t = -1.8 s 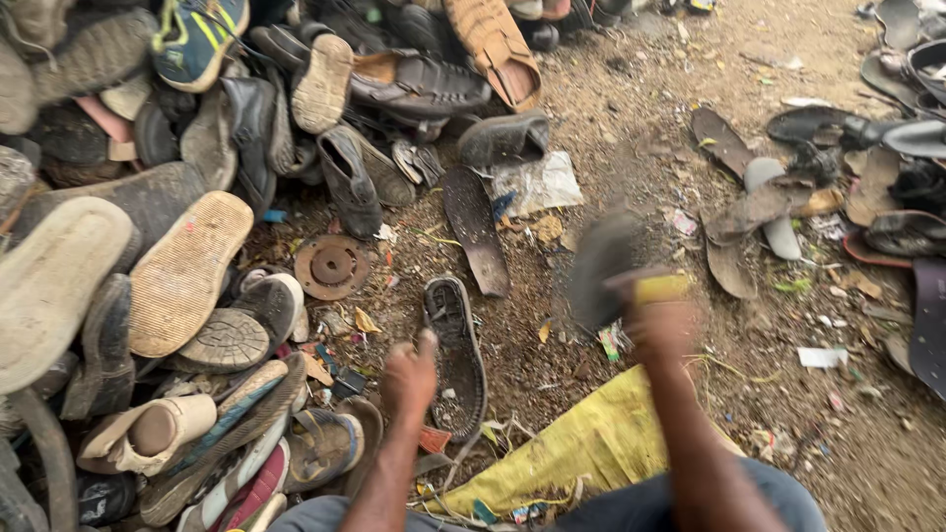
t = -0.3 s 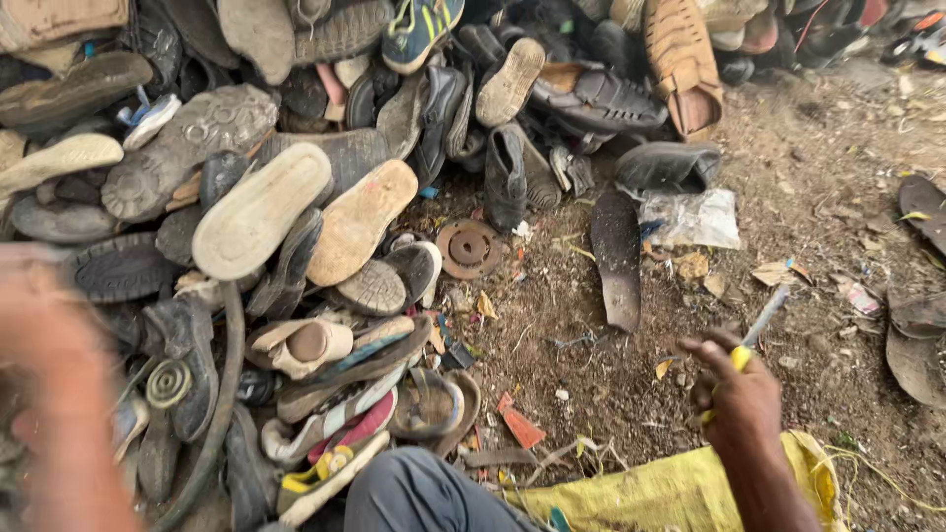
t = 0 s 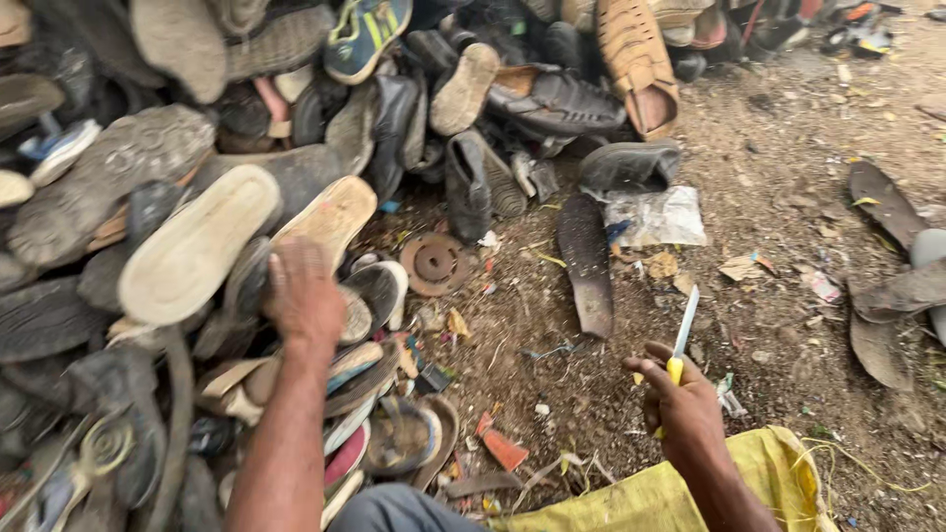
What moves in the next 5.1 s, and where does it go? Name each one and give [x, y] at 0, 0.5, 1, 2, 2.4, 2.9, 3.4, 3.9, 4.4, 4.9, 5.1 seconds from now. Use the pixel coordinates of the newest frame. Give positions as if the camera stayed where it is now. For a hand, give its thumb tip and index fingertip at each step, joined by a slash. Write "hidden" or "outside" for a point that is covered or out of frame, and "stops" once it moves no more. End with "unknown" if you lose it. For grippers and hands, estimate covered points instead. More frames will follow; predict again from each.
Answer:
yellow-handled knife: [678, 355] [676, 357] [669, 366] [587, 370] [577, 368] [589, 385] [592, 388] [588, 391] [576, 430] [599, 413] [581, 402]
navy canvas shoe with tan sole: [322, 232] [455, 322] [532, 388] [531, 377] [531, 374] [532, 376] [536, 372] [532, 376] [532, 379] [537, 373] [534, 372]
left hand: [340, 291]/[308, 236] [424, 331]/[434, 323] [496, 386]/[520, 371] [579, 388]/[569, 369] [569, 370]/[563, 369] [564, 366]/[562, 372] [568, 369]/[566, 374] [561, 367]/[560, 372] [559, 363]/[556, 363] stops
right hand: [647, 365]/[648, 347] [644, 371]/[646, 351] [646, 375]/[645, 356] [602, 392]/[604, 402] [593, 394]/[596, 392] [619, 430]/[617, 417] [610, 414]/[612, 419] [599, 401]/[597, 419] [580, 434]/[578, 442] [604, 434]/[601, 438] [585, 411]/[583, 416]

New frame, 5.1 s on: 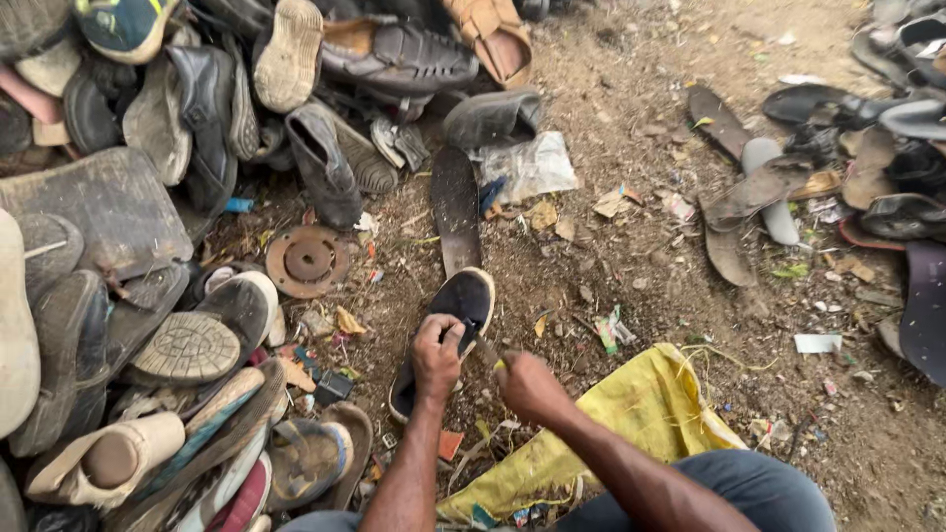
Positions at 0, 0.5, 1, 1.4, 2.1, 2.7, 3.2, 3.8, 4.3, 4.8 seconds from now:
yellow-handled knife: [494, 359] [506, 348] [491, 351] [491, 380] [539, 352] [483, 357] [454, 352] [467, 363] [479, 377] [473, 362]
navy canvas shoe with tan sole: [442, 341] [446, 336] [448, 335] [443, 345] [445, 343] [438, 327] [454, 332] [457, 332] [450, 323] [453, 316]
left hand: [459, 323]/[457, 326] [452, 321]/[455, 323] [453, 322]/[455, 325] [453, 324]/[454, 325] [458, 349]/[443, 359] [446, 361]/[439, 361] [456, 364]/[452, 370] [458, 368]/[451, 368] [447, 355]/[445, 361] [449, 352]/[447, 357]
right hand: [498, 368]/[499, 372] [519, 357]/[517, 360] [506, 361]/[501, 379] [501, 381]/[496, 390] [562, 367]/[563, 376] [495, 374]/[502, 379] [469, 368]/[480, 375] [487, 386]/[493, 393] [494, 401]/[500, 407] [485, 388]/[494, 394]

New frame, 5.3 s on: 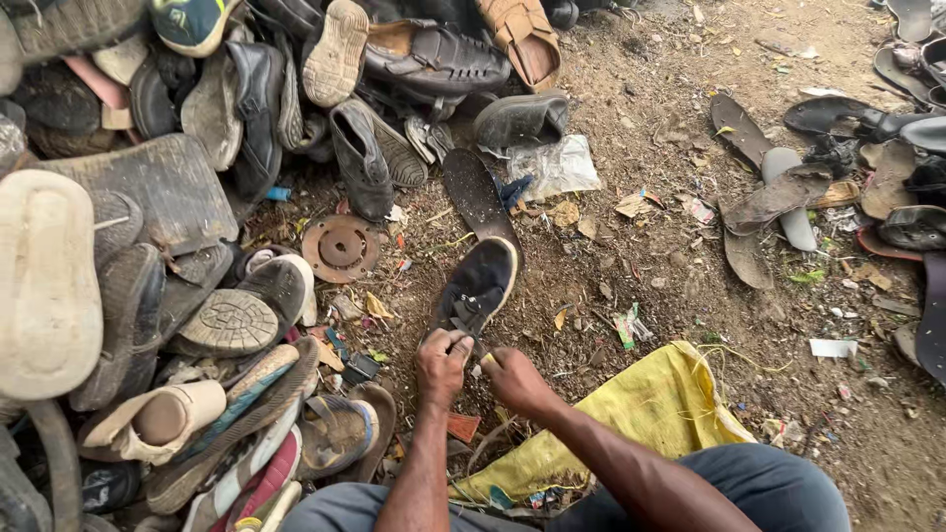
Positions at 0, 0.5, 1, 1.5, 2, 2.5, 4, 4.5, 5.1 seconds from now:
yellow-handled knife: [485, 356] [477, 362] [497, 393] [500, 389] [499, 365] [470, 363] [477, 372] [491, 368] [510, 362]
navy canvas shoe with tan sole: [471, 301] [468, 301] [452, 299] [447, 306] [445, 302] [437, 301] [438, 288] [452, 288] [435, 328]
left hand: [466, 338]/[466, 341] [463, 337]/[465, 340] [477, 339]/[466, 335] [479, 353]/[464, 358] [464, 342]/[460, 352] [463, 346]/[457, 355] [473, 318]/[474, 324] [497, 351]/[485, 343] [500, 350]/[493, 349]
right hand: [490, 362]/[492, 379] [479, 374]/[486, 383] [499, 403]/[508, 416] [507, 403]/[512, 415] [507, 373]/[505, 390] [476, 370]/[482, 379] [479, 399]/[482, 404] [493, 376]/[496, 393] [517, 366]/[519, 380]

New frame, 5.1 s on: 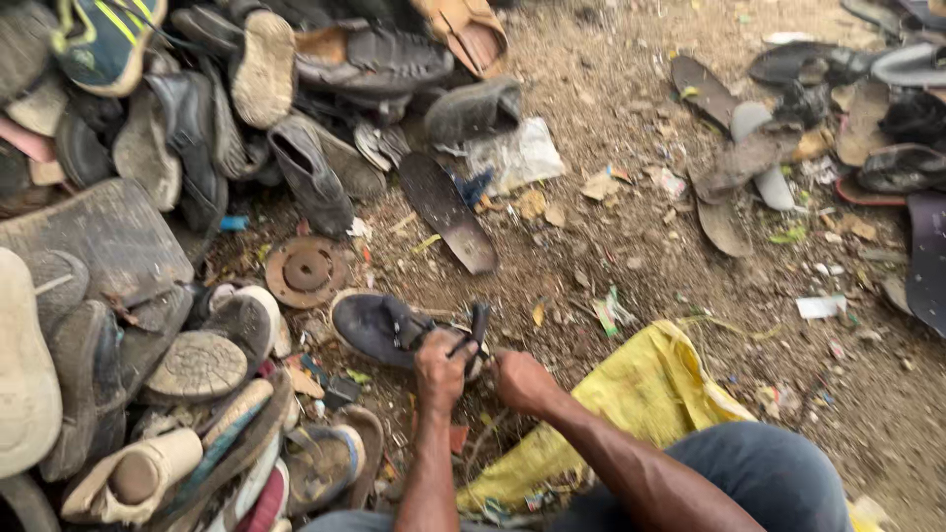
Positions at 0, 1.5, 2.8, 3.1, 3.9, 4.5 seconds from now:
yellow-handled knife: [485, 358] [473, 373] [491, 363] [499, 396] [496, 401] [489, 361]
navy canvas shoe with tan sole: [405, 334] [396, 346] [443, 381] [442, 374] [439, 384] [443, 370]
left hand: [473, 347]/[466, 347] [445, 360]/[440, 346] [475, 337]/[466, 349] [458, 331]/[449, 340] [469, 382]/[443, 386] [456, 358]/[455, 361]
right hand: [492, 360]/[497, 374] [473, 380]/[481, 396] [498, 377]/[508, 392] [505, 415]/[517, 422] [511, 408]/[519, 419] [498, 369]/[508, 388]

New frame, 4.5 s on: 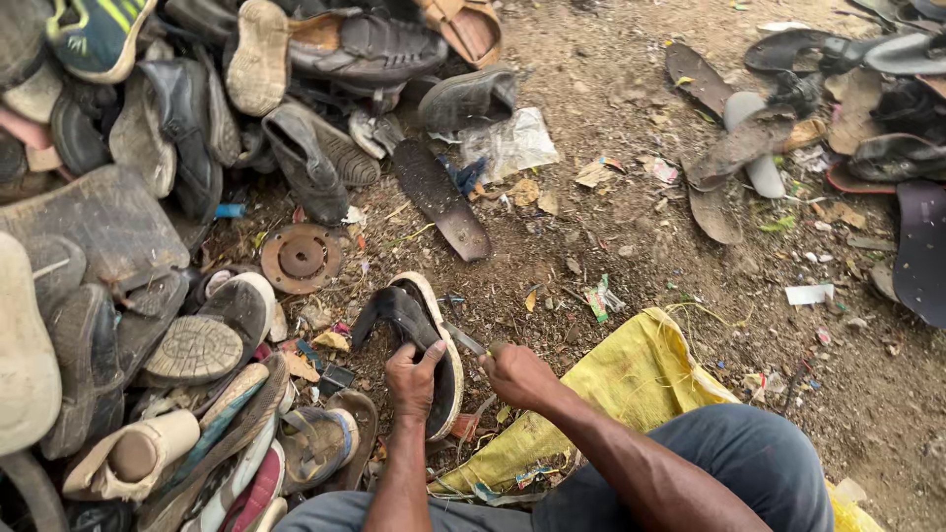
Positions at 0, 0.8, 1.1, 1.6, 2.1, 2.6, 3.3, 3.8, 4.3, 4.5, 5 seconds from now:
yellow-handled knife: [473, 346] [464, 354] [488, 402] [480, 406] [468, 422] [474, 401] [482, 377] [506, 370] [472, 371] [479, 384] [491, 409]
navy canvas shoe with tan sole: [426, 355] [430, 350] [439, 354] [441, 344] [432, 335] [441, 342] [438, 338] [397, 352] [397, 353] [403, 349] [406, 346]
navy canvas upper piece: hidden hidden hidden hidden hidden [341, 338] [300, 475] stops
left hand: [440, 343]/[439, 346] [450, 344]/[441, 348] [462, 347]/[451, 345] [455, 329]/[455, 338] [433, 318]/[440, 329] [390, 337]/[362, 316] [458, 392]/[455, 393] [468, 374]/[454, 366] [459, 367]/[453, 371] [466, 357]/[456, 362] [463, 352]/[457, 355]
right hand: [481, 354]/[491, 373] [471, 366]/[485, 384] [491, 407]/[512, 424] [478, 412]/[486, 436] [466, 443]/[477, 467] [480, 422]/[482, 447] [503, 389]/[504, 407] [508, 369]/[511, 367] [475, 371]/[488, 389] [489, 386]/[502, 407] [494, 425]/[506, 432]

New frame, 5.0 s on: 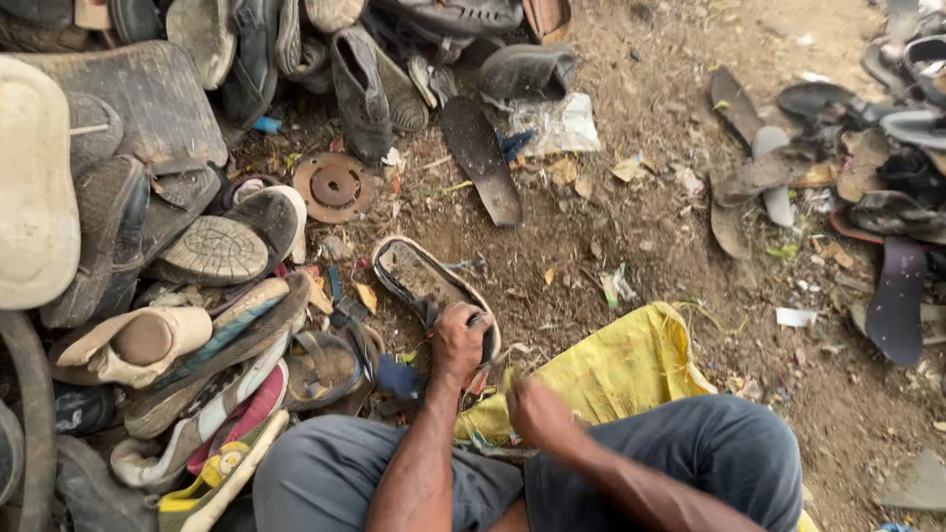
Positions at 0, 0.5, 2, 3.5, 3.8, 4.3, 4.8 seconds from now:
yellow-handled knife: [506, 377] [490, 388] [564, 302] [533, 319] [538, 348] [530, 370] [518, 337]
navy canvas shoe with tan sole: [435, 300] [450, 302] [489, 342] [472, 335] [472, 340] stops
left hand: [490, 316]/[482, 319] [481, 302]/[482, 304] [549, 312]/[535, 296] [493, 286]/[489, 277] [482, 281]/[465, 271] [468, 284]/[459, 277] [440, 327]/[414, 299]
right hand: [507, 392]/[516, 401] [490, 400]/[496, 399] [567, 322]/[567, 317] [537, 332]/[546, 331] [548, 363]/[556, 351] [541, 371]/[550, 373] [528, 348]/[538, 354]

